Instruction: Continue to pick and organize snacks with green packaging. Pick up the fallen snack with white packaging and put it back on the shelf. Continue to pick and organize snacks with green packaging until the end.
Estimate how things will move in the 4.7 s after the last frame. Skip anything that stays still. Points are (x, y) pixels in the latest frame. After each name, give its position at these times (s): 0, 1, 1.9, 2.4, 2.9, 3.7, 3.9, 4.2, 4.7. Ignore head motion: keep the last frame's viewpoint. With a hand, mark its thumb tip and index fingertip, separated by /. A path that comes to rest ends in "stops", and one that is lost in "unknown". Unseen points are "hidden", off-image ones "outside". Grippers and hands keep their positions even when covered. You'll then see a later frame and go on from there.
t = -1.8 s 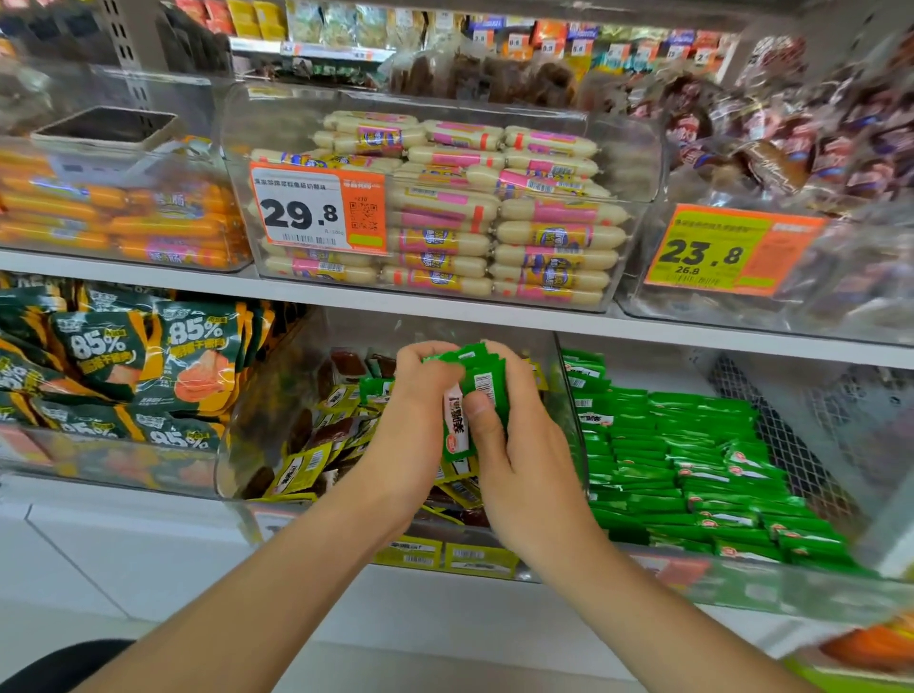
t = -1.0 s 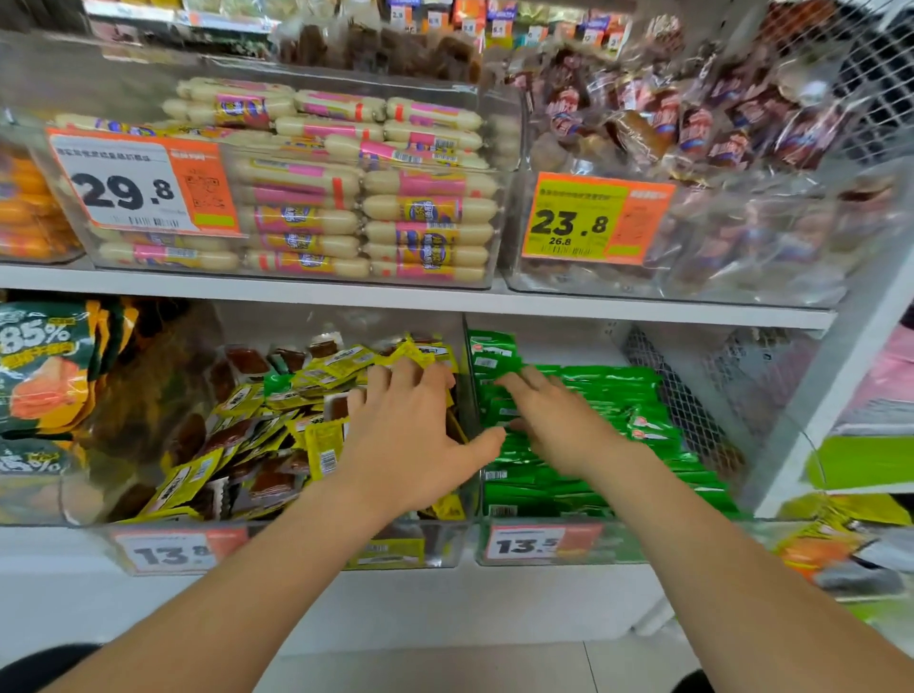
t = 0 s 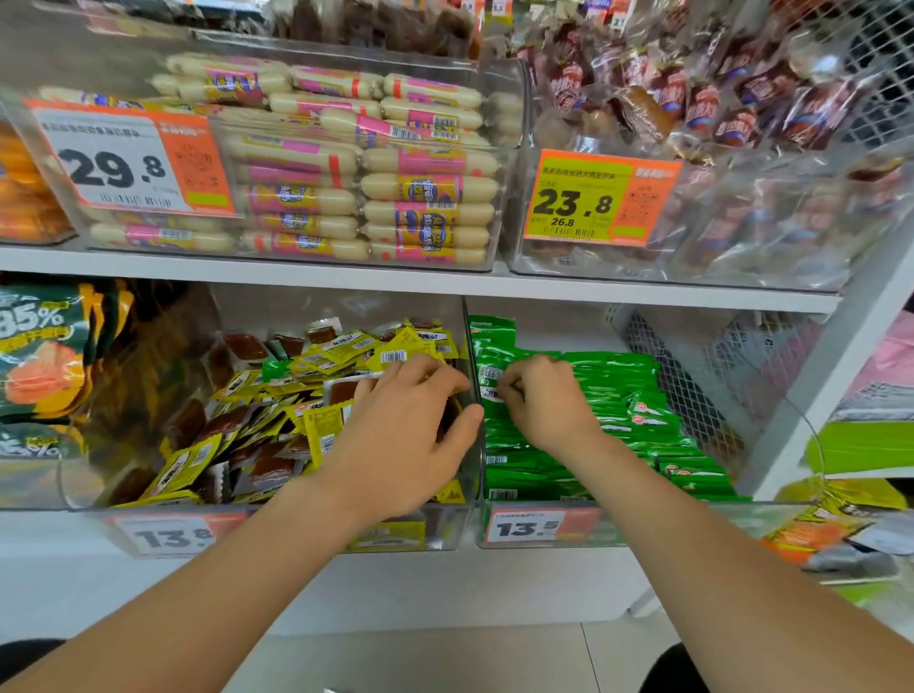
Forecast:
stack of green snack packets: (493, 386) (510, 376) (510, 376) (510, 376) (510, 376) (510, 376) (510, 376) (510, 376) hidden
yellow and white snack packet: hidden outside outside (352, 621) (364, 389) hidden hidden hidden hidden
green snack packet: (274, 369) (274, 369) (274, 369) (274, 369) (274, 369) (286, 351) (273, 352) (309, 360) (478, 351)
left hand: (480, 405)/(471, 383) outside outside/(393, 685) (325, 576)/(344, 647) (219, 407)/(213, 424) (276, 367)/(267, 363) (241, 351)/(252, 338) (283, 366)/(288, 349) (402, 393)/(401, 400)
right hand: (506, 389)/(499, 394) (411, 678)/(408, 685) (415, 670)/(389, 657) (362, 580)/(341, 551) (384, 403)/(371, 353) (338, 366)/(323, 354) (351, 358)/(331, 342) (292, 363)/(295, 329) (482, 346)/(476, 326)

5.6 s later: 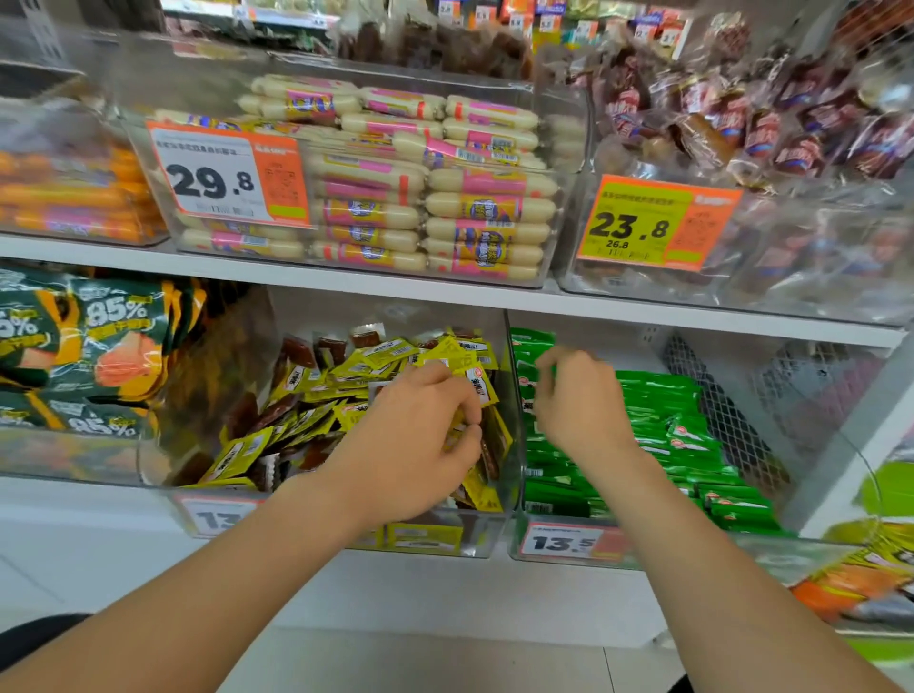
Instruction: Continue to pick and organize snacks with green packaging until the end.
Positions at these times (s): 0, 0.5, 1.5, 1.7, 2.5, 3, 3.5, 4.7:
green snack packet: hidden hidden (249, 343) (320, 337) (513, 360) (546, 396) hidden hidden
left hand: (480, 427)/(478, 423) (309, 379)/(288, 366) (280, 396)/(273, 407) (321, 386)/(341, 370) (466, 476)/(454, 393) (479, 486)/(484, 410) (367, 424)/(373, 381) (299, 437)/(300, 379)
right hand: (549, 381)/(542, 374) (400, 363)/(427, 336) (344, 387)/(392, 357) (338, 347)/(343, 313) (523, 345)/(519, 336) (538, 413)/(535, 400) (394, 487)/(378, 383) (348, 391)/(336, 359)

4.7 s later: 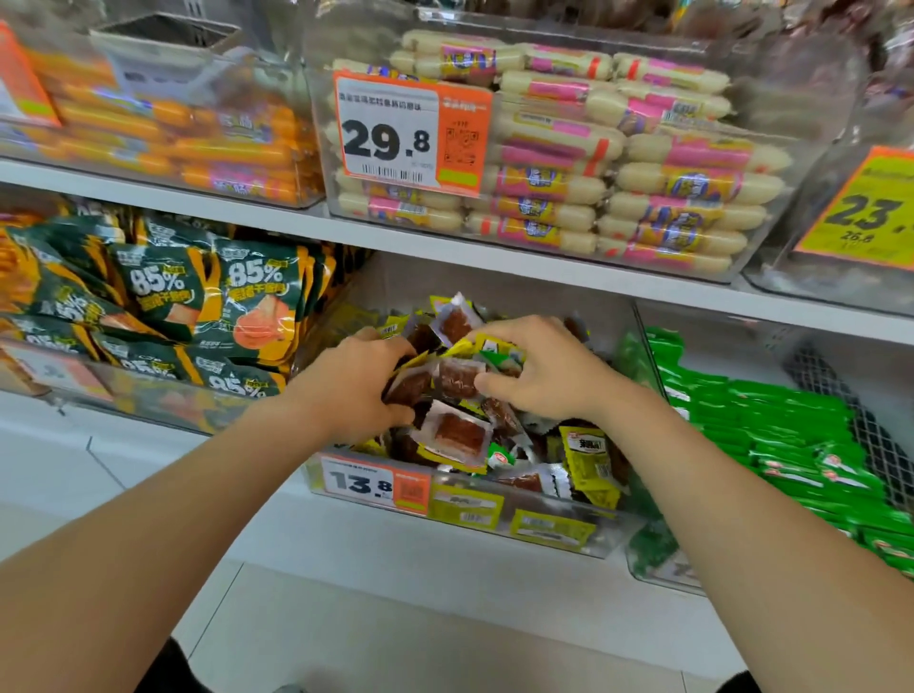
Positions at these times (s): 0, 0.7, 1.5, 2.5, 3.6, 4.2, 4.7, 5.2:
green snack packet: hidden hidden hidden (528, 395) (541, 378) (556, 364) (554, 365) (574, 364)
green snack packet: hidden hidden hidden (489, 466) hidden hidden (485, 387) (560, 395)
left hand: (417, 419)/(418, 358) (537, 441)/(484, 376) (488, 458)/(490, 420) (421, 378)/(455, 395) (516, 472)/(496, 473) (460, 432)/(469, 422) (470, 358)/(475, 354) (545, 368)/(568, 337)
right hand: (471, 376)/(456, 341) (487, 359)/(512, 336) (504, 469)/(502, 427) (564, 384)/(511, 336) (545, 389)/(556, 351) (557, 373)/(544, 357) (550, 365)/(558, 341) (574, 364)/(581, 335)

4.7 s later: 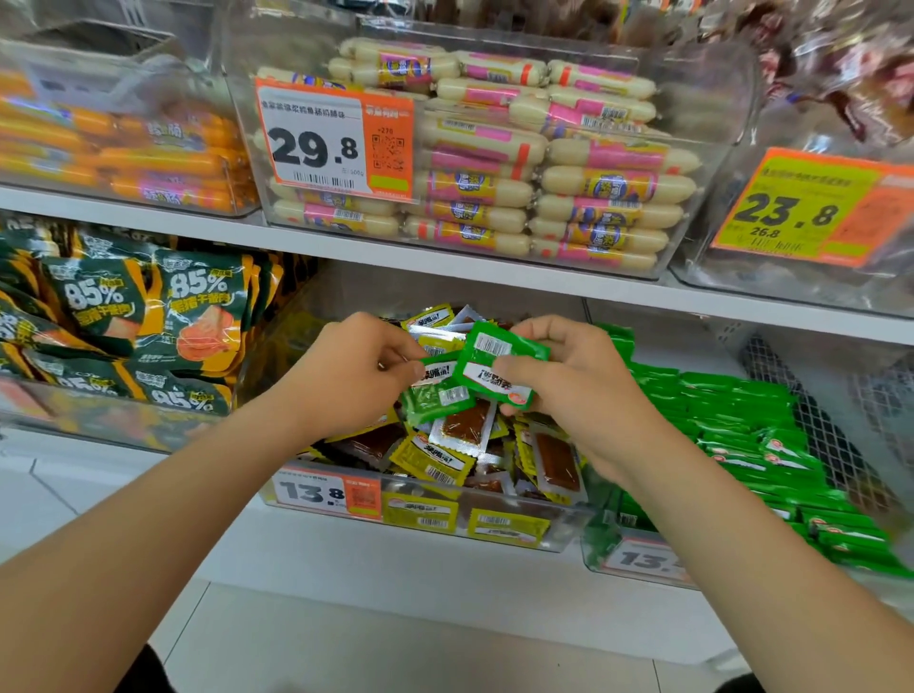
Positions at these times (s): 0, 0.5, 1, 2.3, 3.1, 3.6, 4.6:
green snack packet: (500, 364) (518, 363) (629, 364) hidden hidden hidden hidden
green snack packet: (437, 389) (505, 393) (604, 346) hidden hidden hidden hidden
left hand: (421, 360)/(426, 356) (490, 368)/(511, 336) (573, 354)/(589, 345) (468, 491)/(494, 403) (436, 336)/(451, 313) (428, 345)/(413, 345) (436, 384)/(434, 358)
right hand: (496, 364)/(503, 341) (518, 363)/(524, 334) (616, 369)/(630, 361) (513, 449)/(540, 378) (381, 447)/(430, 356) (411, 434)/(386, 397) (453, 401)/(529, 356)

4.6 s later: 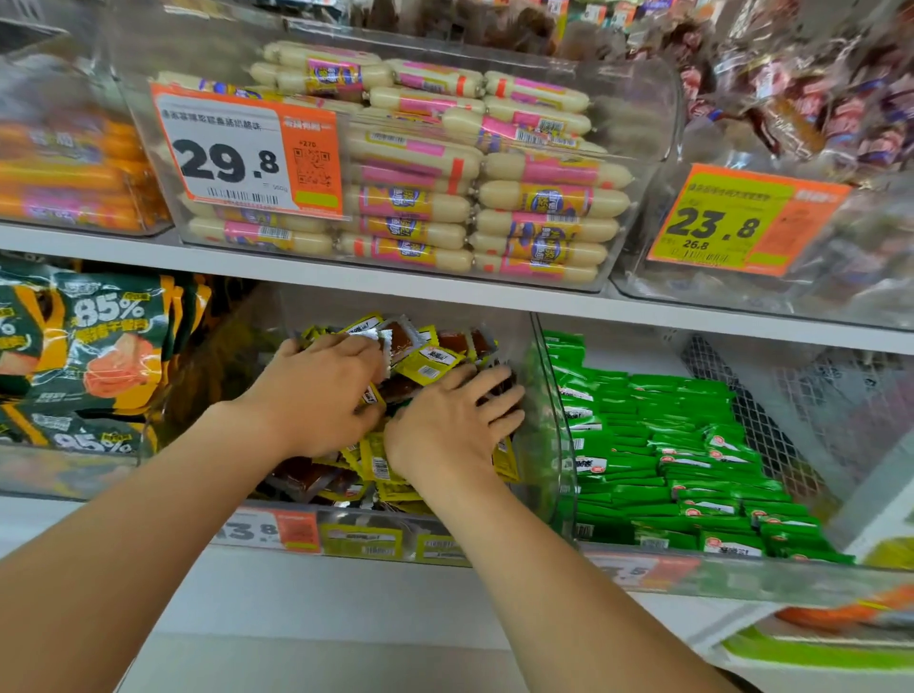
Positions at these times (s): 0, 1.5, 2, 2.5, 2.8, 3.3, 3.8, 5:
left hand: (385, 404)/(383, 376) (390, 425)/(380, 338) (385, 418)/(416, 349) (313, 382)/(394, 313) (337, 383)/(334, 374) (392, 424)/(392, 421) (416, 437)/(385, 420) (374, 370)/(365, 381)
right hand: (405, 420)/(482, 369) (422, 335)/(412, 363) (413, 361)/(409, 328) (375, 408)/(403, 313) (316, 442)/(334, 338) (428, 457)/(397, 389) (459, 404)/(465, 397) (454, 386)/(446, 356)

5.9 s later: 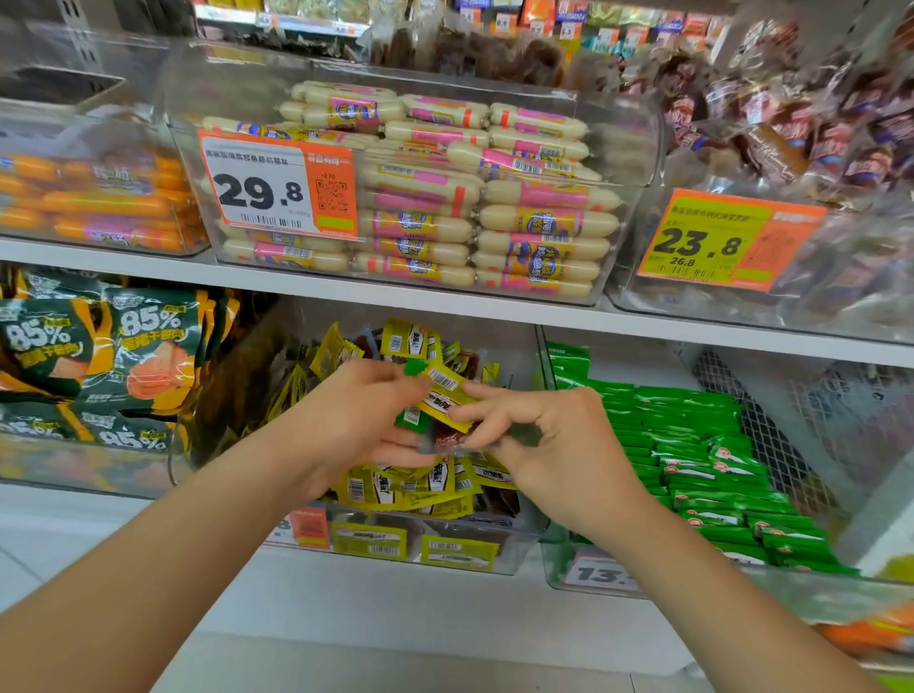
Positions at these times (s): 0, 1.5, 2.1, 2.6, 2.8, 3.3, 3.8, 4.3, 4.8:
green snack packet: (414, 412) (390, 372) (384, 352) (378, 363) (394, 371) hidden hidden hidden hidden
green snack packet: (414, 372) (379, 350) (371, 330) (368, 338) (388, 344) hidden hidden hidden hidden
yellow snack packet: (447, 397) (423, 422) hidden hidden hidden hidden hidden hidden hidden
green snack packet: hidden hidden (441, 401) (457, 440) (483, 395) (454, 391) (419, 387) (410, 374) (447, 358)
green snack packet: hidden hidden hidden hidden (489, 477) (489, 477) (481, 478) (474, 425) (465, 362)
left hand: (435, 376)/(439, 390) (384, 354)/(367, 375) (374, 338)/(363, 353) (370, 344)/(361, 365) (387, 353)/(380, 366) (456, 379)/(470, 385) (401, 375)/(402, 345) (391, 367)/(391, 345) (460, 389)/(455, 346)
right hand: (480, 440)/(467, 450) (454, 484)/(448, 416) (413, 444)/(411, 386) (449, 495)/(425, 421) (478, 403)/(463, 372) (435, 418)/(444, 348) (484, 480)/(464, 433) (477, 441)/(459, 400) (481, 355)/(464, 339)

